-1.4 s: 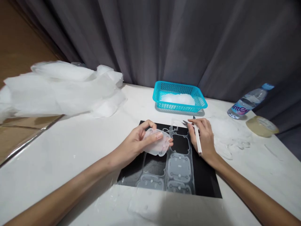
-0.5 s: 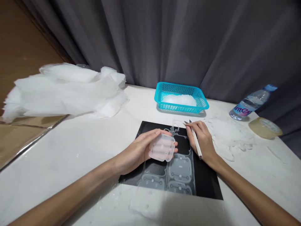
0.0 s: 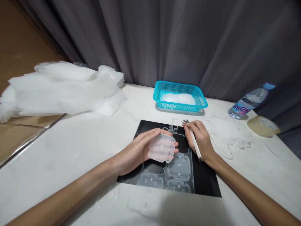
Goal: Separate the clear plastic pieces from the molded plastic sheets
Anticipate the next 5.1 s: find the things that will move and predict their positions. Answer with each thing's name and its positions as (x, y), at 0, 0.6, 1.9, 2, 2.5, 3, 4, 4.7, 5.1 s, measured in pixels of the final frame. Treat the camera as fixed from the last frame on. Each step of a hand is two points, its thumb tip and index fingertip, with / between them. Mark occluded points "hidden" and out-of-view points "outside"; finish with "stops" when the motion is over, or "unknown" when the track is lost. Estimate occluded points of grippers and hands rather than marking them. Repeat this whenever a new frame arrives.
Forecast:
white craft knife: (195, 143) (195, 144) (200, 173) (201, 172) (257, 124) (214, 164) (200, 176) (204, 171) (211, 149)
clear molded plastic sheet: (166, 169) (166, 169) (166, 169) (166, 169) (169, 162) (160, 156) stops
clear plastic piece: (162, 148) (162, 147) (166, 156) (167, 155) hidden hidden hidden hidden hidden
clear plastic piece: (179, 166) (179, 166) hidden hidden (179, 162) (171, 144) (173, 145) (171, 144) (171, 134)
left hand: (161, 131)/(172, 137) (164, 134)/(172, 135) (170, 143)/(182, 159) (168, 138)/(181, 158) (171, 184)/(179, 151) (165, 162)/(170, 135) (170, 167)/(175, 143) (171, 167)/(169, 130) (172, 159)/(168, 126)
right hand: (186, 128)/(182, 127) (187, 129)/(182, 128) (179, 155)/(175, 157) (181, 153)/(178, 155) (249, 113)/(244, 118) (196, 153)/(191, 146) (181, 163)/(178, 165) (189, 143)/(183, 138) (189, 140)/(179, 136)

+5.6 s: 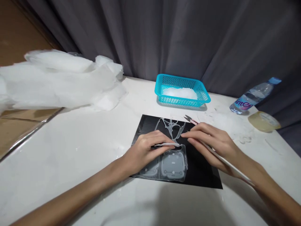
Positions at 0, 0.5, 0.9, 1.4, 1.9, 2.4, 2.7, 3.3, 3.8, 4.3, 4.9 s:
white craft knife: (224, 161) (205, 178) (205, 182) (203, 176) (201, 161) (206, 168) (209, 170) (206, 162) (201, 164) (197, 156) (200, 158)
clear plastic piece: (167, 144) (168, 149) (168, 151) (169, 150) (166, 146) (168, 149) (169, 150) (167, 148) (164, 143) (164, 154) (162, 155)
left hand: (171, 148)/(178, 147) (168, 150)/(180, 148) (169, 153)/(181, 148) (169, 151)/(180, 147) (173, 146)/(174, 146) (173, 141)/(167, 133) (173, 141)/(166, 133) (172, 138)/(167, 138) (173, 140)/(166, 132) (177, 145)/(172, 148) (174, 144)/(171, 149)
right hand: (193, 142)/(183, 139) (180, 153)/(177, 152) (180, 154)/(178, 153) (180, 152)/(181, 147) (179, 147)/(179, 146) (183, 148)/(182, 153) (184, 149)/(185, 156) (182, 150)/(182, 149) (181, 150)/(179, 152) (179, 148)/(177, 141) (177, 148)/(179, 153)

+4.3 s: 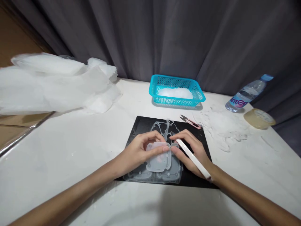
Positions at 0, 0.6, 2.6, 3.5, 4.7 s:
white craft knife: (192, 157) (195, 159) (257, 111) (201, 165) (201, 179)
clear molded plastic sheet: (157, 158) (157, 158) (163, 149) (158, 141) (158, 141)
left hand: (170, 147)/(166, 150) (168, 146)/(166, 150) (170, 176)/(175, 146) (163, 176)/(168, 163) (165, 177)/(171, 163)
right hand: (173, 149)/(171, 142) (172, 150)/(174, 155) (237, 104)/(245, 111) (179, 163)/(177, 164) (180, 166)/(179, 171)

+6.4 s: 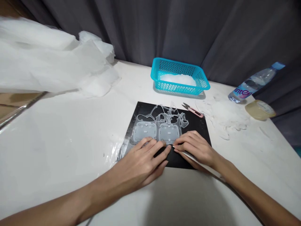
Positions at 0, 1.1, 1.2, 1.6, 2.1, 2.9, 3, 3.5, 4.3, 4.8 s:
white craft knife: (199, 163) (201, 132) (199, 135) (201, 136) (242, 112) (184, 131) (181, 134) (182, 134) (173, 141) (173, 141)
clear molded plastic sheet: (159, 127) (160, 122) (159, 124) (158, 126) (163, 125) (163, 122) (163, 121) (163, 121) (164, 124) (165, 124)
left hand: (165, 160)/(171, 148) (164, 147)/(165, 147) (166, 141)/(162, 129) (172, 142)/(167, 133) (175, 143)/(175, 140) (170, 135)/(171, 131) (172, 136)/(172, 129) (173, 131)/(169, 135) (164, 125)/(170, 132) (168, 136)/(171, 132)
right hand: (179, 149)/(178, 152) (177, 132)/(173, 133) (176, 136)/(173, 137) (175, 136)/(171, 138) (223, 96)/(201, 113) (179, 129)/(178, 124) (177, 129)/(175, 124) (178, 133)/(174, 121) (174, 138)/(168, 139) (169, 142)/(168, 140)

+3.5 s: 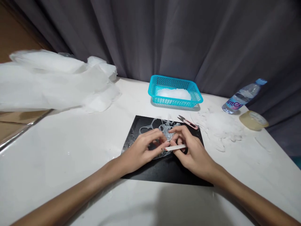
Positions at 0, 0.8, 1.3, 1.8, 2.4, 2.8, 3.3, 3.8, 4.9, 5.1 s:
white craft knife: (177, 148) (170, 155) (170, 155) (167, 159) (165, 160) (172, 148) (170, 149) (173, 152) (171, 166) (171, 167)
clear molded plastic sheet: (160, 136) (161, 138) (162, 138) (162, 138) (159, 143) (161, 145) (161, 145) (163, 146) (160, 144) (160, 144)
left hand: (169, 145)/(166, 149) (161, 139)/(167, 145) (164, 150)/(167, 146) (169, 150)/(168, 146) (156, 141)/(163, 141) (152, 140)/(159, 138) (159, 140)/(164, 135) (157, 138)/(162, 138) (159, 133)/(153, 125) (159, 133)/(158, 124)
right hand: (174, 147)/(170, 135) (171, 151)/(165, 153) (167, 156)/(165, 154) (165, 157)/(167, 154) (168, 154)/(168, 153) (176, 149)/(174, 147) (165, 143)/(165, 144) (166, 142)/(167, 145) (163, 151)/(162, 149) (164, 153)/(165, 149)

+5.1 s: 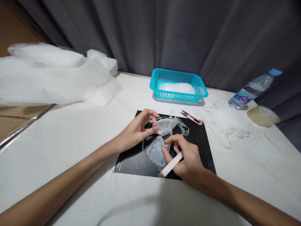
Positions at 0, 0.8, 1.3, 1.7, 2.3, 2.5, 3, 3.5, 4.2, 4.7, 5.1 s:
white craft knife: (173, 163) (182, 150) (176, 154) (176, 152) (195, 135) (198, 134) (185, 122) (180, 128) (179, 130) (199, 157) (181, 124)
clear molded plastic sheet: (162, 139) (160, 143) (162, 142) (163, 142) (170, 138) (170, 138) (171, 146) (168, 148) (155, 137) (154, 182) (154, 152)
left hand: (160, 128)/(159, 119) (165, 128)/(160, 135) (165, 137)/(166, 137) (167, 138)/(171, 140) (170, 155)/(171, 133) (169, 155)/(171, 136) (175, 170)/(171, 142) (177, 153)/(168, 154) (161, 117)/(155, 118) (135, 170)/(121, 160) (158, 127)/(148, 128)
right hand: (166, 148)/(167, 144) (170, 138)/(177, 131) (168, 136)/(170, 134) (173, 133)/(173, 134) (198, 134)/(196, 136) (196, 137)/(195, 140) (182, 129)/(180, 126) (186, 128)/(172, 127) (169, 151)/(171, 139) (206, 197)/(190, 168) (177, 135)/(182, 132)

